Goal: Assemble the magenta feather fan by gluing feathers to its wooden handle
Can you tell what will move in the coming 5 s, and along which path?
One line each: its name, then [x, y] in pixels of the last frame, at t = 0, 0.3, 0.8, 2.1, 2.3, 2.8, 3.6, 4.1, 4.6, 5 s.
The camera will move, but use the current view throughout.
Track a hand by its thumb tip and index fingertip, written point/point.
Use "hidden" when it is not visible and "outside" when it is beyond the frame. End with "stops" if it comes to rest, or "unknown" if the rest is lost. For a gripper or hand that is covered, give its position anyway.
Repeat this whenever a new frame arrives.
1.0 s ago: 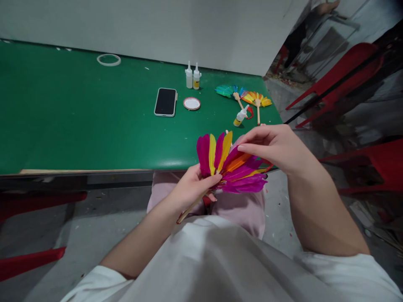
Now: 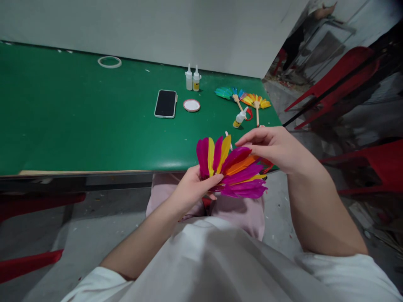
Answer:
right hand: [243, 147]/[238, 146] [239, 146]/[236, 143] [238, 139]/[231, 139] [244, 153]/[241, 155] [247, 155]/[243, 157] [238, 153]/[235, 148] [235, 152]/[229, 148] [239, 157]/[233, 155] [231, 153]/[229, 159] [229, 155]/[227, 157]

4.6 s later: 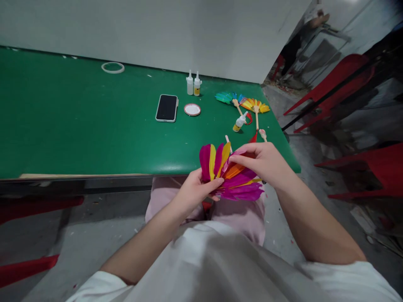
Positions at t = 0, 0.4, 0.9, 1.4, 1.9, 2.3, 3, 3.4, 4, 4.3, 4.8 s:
magenta feather fan with wooden handle: [225, 175] [226, 175] [225, 175] [225, 175] [225, 176] [224, 175] [224, 177] [219, 172] [217, 169] [201, 154] [202, 154]
left hand: [225, 179]/[223, 172] [226, 181]/[224, 172] [223, 177]/[225, 170] [225, 179]/[226, 174] [225, 180]/[227, 177] [225, 179]/[227, 176] [225, 180]/[226, 178] [221, 176]/[221, 171] [220, 175]/[219, 167] [205, 157]/[202, 148] [178, 137]/[180, 131]
right hand: [232, 157]/[229, 163] [230, 159]/[227, 161] [231, 160]/[227, 150] [229, 161]/[227, 164] [227, 162]/[227, 168] [229, 163]/[225, 153] [228, 165]/[222, 145] [236, 153]/[234, 134] [235, 156]/[231, 136] [233, 159]/[232, 154] [211, 176]/[208, 180]

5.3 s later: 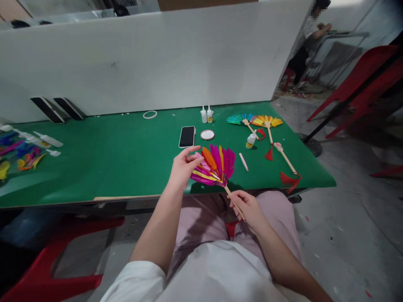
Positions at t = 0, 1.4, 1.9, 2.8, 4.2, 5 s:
magenta feather fan with wooden handle: [219, 174] [220, 166] stops
left hand: [205, 157]/[200, 147] [217, 148]/[219, 143] [218, 150]/[224, 143] [217, 152]/[225, 143] [218, 148]/[223, 139] [219, 142]/[220, 135]
right hand: [230, 195]/[228, 199] [236, 189]/[231, 179] [237, 192]/[234, 181] stops

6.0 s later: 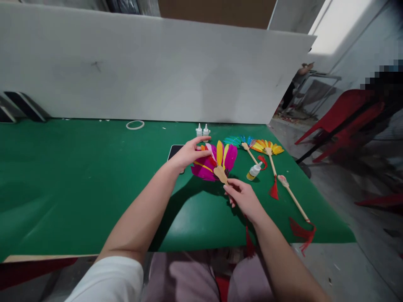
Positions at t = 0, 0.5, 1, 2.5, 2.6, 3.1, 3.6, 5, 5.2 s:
magenta feather fan with wooden handle: [217, 167] [220, 158] [232, 153] [234, 156] stops
left hand: [212, 152]/[212, 138] [212, 143]/[206, 125] [236, 166]/[235, 162] [239, 171]/[238, 167] stops
right hand: [224, 186]/[222, 182] [228, 165]/[226, 167] [238, 162]/[238, 163] [242, 162]/[241, 167] [242, 162]/[241, 168] [245, 160]/[246, 162] [246, 161]/[246, 161] [243, 163]/[242, 163] [242, 163]/[241, 166]

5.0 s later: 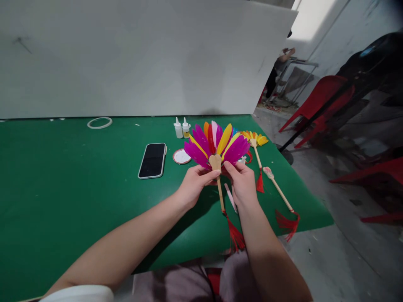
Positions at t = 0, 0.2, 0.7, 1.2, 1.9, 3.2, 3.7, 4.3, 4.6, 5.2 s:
magenta feather fan with wooden handle: [215, 156] [215, 155] [215, 155] [220, 154] [219, 156] [212, 162] [210, 164] [210, 164] [200, 172] [198, 174]
left hand: [221, 171]/[220, 167] [220, 171]/[220, 167] [220, 171]/[220, 166] [208, 155]/[208, 156] [206, 154]/[205, 149] [197, 147]/[195, 142] [198, 148]/[197, 138] [194, 144]/[195, 146] [193, 151]/[193, 154] [195, 153]/[191, 155]
right hand: [225, 162]/[224, 162] [224, 162]/[223, 165] [224, 162]/[222, 166] [222, 162]/[221, 167] [216, 165]/[217, 169] [210, 169]/[213, 170] [207, 171]/[210, 170] [207, 171]/[210, 172] [200, 180]/[202, 180] [197, 182]/[199, 182]

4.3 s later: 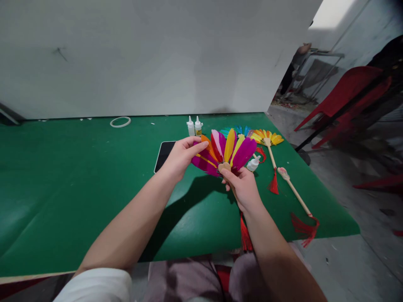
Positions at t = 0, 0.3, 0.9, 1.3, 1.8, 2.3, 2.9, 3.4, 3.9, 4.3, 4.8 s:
magenta feather fan with wooden handle: [224, 162] [214, 169] [211, 171] [212, 170] [212, 170] [212, 170] [210, 171] [213, 168] stops
left hand: [208, 141]/[209, 144] [207, 149]/[207, 151] [210, 150]/[205, 153] [208, 149]/[203, 150] [207, 148]/[203, 151] [201, 137]/[203, 135] [208, 151]/[209, 133] [207, 159]/[208, 133] [208, 158]/[207, 129] [202, 153]/[202, 126] [200, 156]/[203, 130]
right hand: [221, 169]/[223, 170] [213, 177]/[215, 177] [211, 179]/[212, 179] [212, 178]/[212, 177] [212, 178]/[212, 176] [211, 177]/[212, 177] [212, 177]/[212, 179] [215, 175]/[215, 170] [215, 175]/[216, 171] stops

